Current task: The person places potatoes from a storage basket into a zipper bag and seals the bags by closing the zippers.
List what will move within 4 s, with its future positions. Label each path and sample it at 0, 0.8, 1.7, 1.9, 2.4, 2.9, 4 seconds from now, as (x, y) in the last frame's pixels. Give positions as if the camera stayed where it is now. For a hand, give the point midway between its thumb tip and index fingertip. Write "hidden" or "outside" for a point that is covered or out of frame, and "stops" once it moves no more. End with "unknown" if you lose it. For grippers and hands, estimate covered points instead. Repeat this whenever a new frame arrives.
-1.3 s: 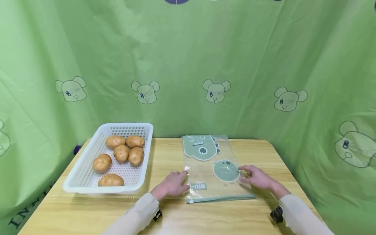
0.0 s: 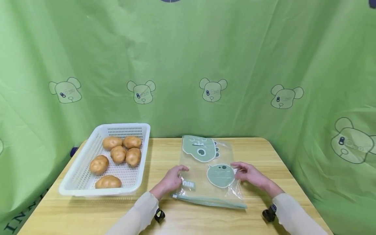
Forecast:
clear zipper bag with green dinosaur print: (209, 171) (210, 170) (221, 166) (219, 167) (214, 171) (212, 171) (211, 167)
left hand: (193, 175) (195, 170) (199, 180) (196, 180) (189, 167) (188, 157) (193, 145)
right hand: (241, 169) (241, 158) (248, 153) (248, 154) (247, 164) (243, 175) (206, 173)

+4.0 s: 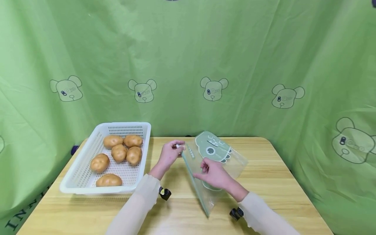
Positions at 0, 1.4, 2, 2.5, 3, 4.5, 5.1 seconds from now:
clear zipper bag with green dinosaur print: (211, 166) (210, 165) (209, 165) (208, 164) (206, 161) (218, 156) (216, 156)
right hand: (206, 172) (201, 167) (202, 163) (206, 155) (216, 146) (234, 135) (237, 136)

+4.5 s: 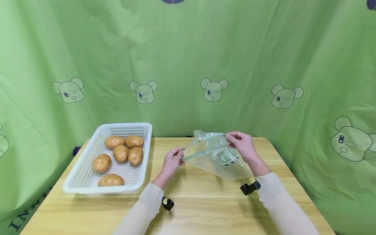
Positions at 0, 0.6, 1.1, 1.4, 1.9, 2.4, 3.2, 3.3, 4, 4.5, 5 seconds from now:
left hand: (193, 150) (192, 149) (194, 148) (190, 145) (160, 130) (153, 138) (147, 146) (147, 146) (147, 152) stops
right hand: (235, 135) (237, 135) (229, 136) (226, 137) (226, 138) (228, 137) stops

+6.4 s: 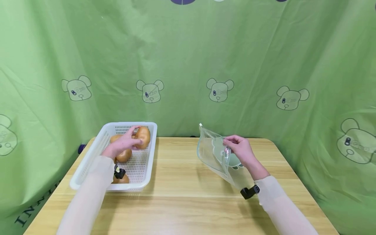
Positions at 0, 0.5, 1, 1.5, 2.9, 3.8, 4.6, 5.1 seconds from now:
oval brown potato: (142, 138) (161, 138) (184, 146) (200, 149) (205, 155) (221, 163) stops
left hand: (153, 134) (171, 134) (193, 142) (208, 145) (212, 150) (214, 150) (168, 128) (150, 137)

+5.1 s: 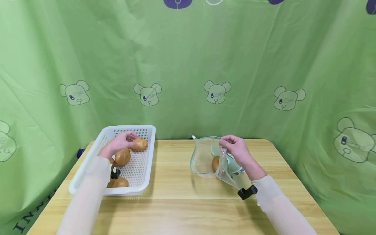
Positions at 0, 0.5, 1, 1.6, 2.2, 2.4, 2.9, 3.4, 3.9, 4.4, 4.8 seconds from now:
round brown potato: (123, 157) (123, 157) (123, 157) (128, 156) (129, 157) (129, 157) (130, 156) (133, 144) (143, 139) (170, 145) (187, 154)
left hand: (148, 140) (142, 147) (138, 151) (141, 153) (141, 154) (141, 155) (142, 154) (144, 143) (153, 137) (179, 142) (198, 148)

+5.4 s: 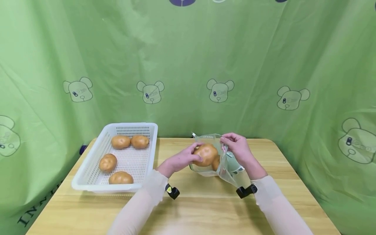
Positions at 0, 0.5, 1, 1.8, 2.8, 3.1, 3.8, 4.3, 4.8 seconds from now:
round brown potato: (205, 155) (208, 157) (217, 158) (226, 166) stops
left hand: (213, 151) (215, 154) (219, 153) (200, 155) (144, 163) (140, 166) (137, 172) stops

